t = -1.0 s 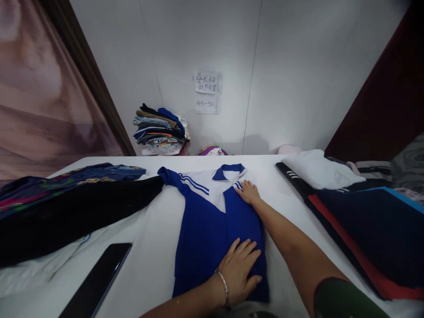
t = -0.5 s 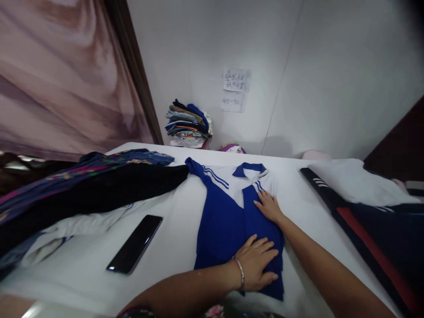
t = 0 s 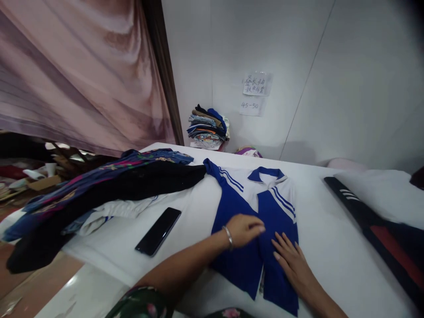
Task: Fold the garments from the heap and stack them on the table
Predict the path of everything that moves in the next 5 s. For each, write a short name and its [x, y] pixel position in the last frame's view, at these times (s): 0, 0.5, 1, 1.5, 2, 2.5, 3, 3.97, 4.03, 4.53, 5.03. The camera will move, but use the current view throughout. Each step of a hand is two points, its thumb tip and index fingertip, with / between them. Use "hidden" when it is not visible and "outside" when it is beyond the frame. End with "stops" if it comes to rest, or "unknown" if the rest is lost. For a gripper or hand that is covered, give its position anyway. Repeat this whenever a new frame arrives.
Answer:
blue and white track jacket: [255, 221] [255, 221] [253, 217] [251, 212] [254, 221] [256, 225] [255, 225] [270, 220] [270, 220] [269, 225] [268, 218]
left hand: [262, 229]/[265, 229] [217, 171]/[216, 172] unknown
right hand: [274, 255]/[269, 240] [265, 278]/[260, 252] [265, 278]/[260, 250] [266, 278]/[260, 249] [287, 246]/[278, 238] [291, 217]/[287, 206] unknown

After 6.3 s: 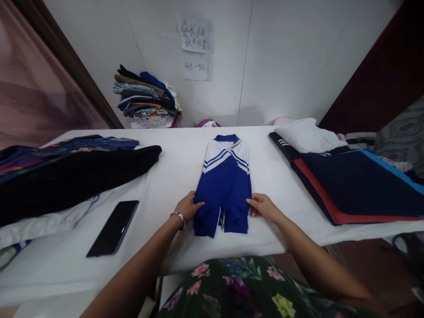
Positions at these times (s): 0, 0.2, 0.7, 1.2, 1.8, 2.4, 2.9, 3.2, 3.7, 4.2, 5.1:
blue and white track jacket: [225, 182] [224, 182] [223, 182] [225, 183] [225, 184] [225, 185] [225, 187] [224, 185] [213, 192] [201, 201] [212, 192]
left hand: [203, 202]/[200, 195] [204, 202]/[201, 194] [203, 203]/[201, 193] [202, 204]/[201, 193] [209, 203]/[208, 192] [220, 222]/[222, 204] [234, 244]/[242, 216] [230, 227]/[240, 215] [192, 227]/[209, 223] [156, 244]/[180, 226] [156, 202]/[172, 190]
right hand: [244, 199]/[250, 204] [247, 194]/[250, 200] [241, 201]/[245, 200] [247, 200]/[248, 202] [232, 226]/[230, 202] [230, 232]/[227, 205] [245, 223]/[241, 208] [244, 221]/[240, 209] [242, 208]/[238, 196] unknown

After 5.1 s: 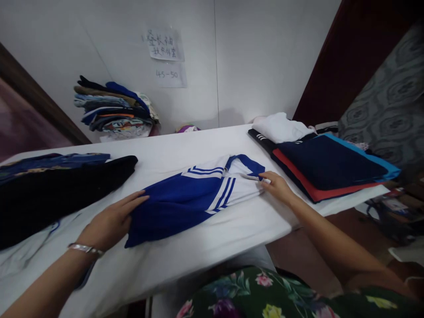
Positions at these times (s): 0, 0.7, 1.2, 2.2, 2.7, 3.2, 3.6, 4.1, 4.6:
blue and white track jacket: [195, 194] [188, 194] [186, 195] [188, 197] [185, 194] [186, 195] [185, 198] [187, 197] [190, 196]
left hand: [131, 215]/[151, 200] [236, 177]/[242, 173] [235, 174]/[238, 175] [248, 188]/[247, 190] [244, 181]/[244, 182] [240, 177]/[241, 177] [234, 178]/[228, 169] stops
right hand: [261, 182]/[257, 177] [256, 185]/[245, 183] [252, 179]/[247, 173] [250, 175]/[251, 176] [247, 179]/[247, 177] [257, 171]/[253, 169] [251, 178]/[252, 170] [241, 159]/[242, 153] [246, 158]/[243, 156]

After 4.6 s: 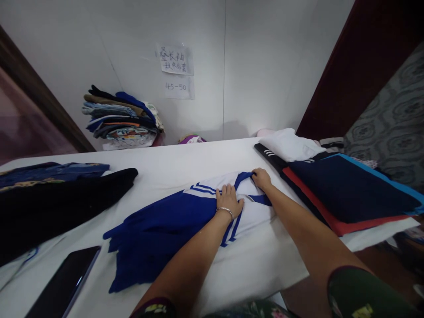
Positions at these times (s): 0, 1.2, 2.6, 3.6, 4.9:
right hand: [254, 175]/[251, 173] [229, 189]/[226, 178] [264, 184]/[264, 184] [267, 187]/[268, 188] [269, 180]/[265, 173]

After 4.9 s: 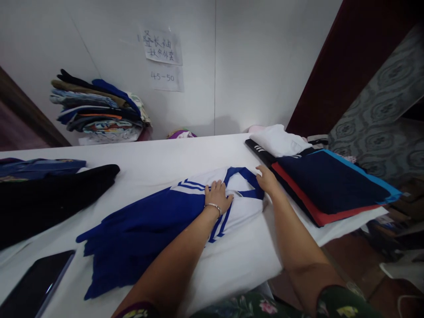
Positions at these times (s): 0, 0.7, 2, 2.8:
blue and white track jacket: [180, 216] [180, 219] [185, 220] [188, 225]
left hand: [232, 194]/[225, 184] [232, 195]/[226, 184] [214, 194]/[210, 181] [171, 222]/[163, 208]
right hand: [258, 175]/[254, 168] [231, 176]/[232, 167] [208, 180]/[206, 175] [197, 211]/[193, 195]

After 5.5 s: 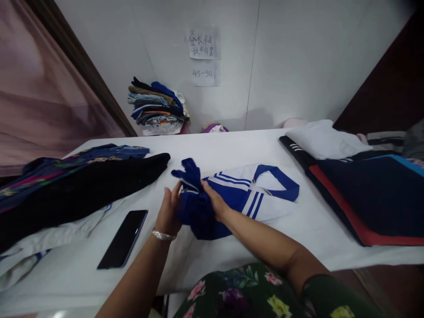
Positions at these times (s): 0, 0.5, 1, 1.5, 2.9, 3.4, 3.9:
blue and white track jacket: [229, 199] [256, 191] [259, 191] [261, 191] [259, 196] stops
left hand: [168, 185]/[186, 179] [265, 173]/[265, 169] [282, 193]/[280, 180] [249, 179]/[242, 171] [242, 170]/[237, 171] [242, 171]/[236, 170] [242, 167]/[236, 172]
right hand: [205, 181]/[193, 178] [277, 169]/[266, 176] unknown

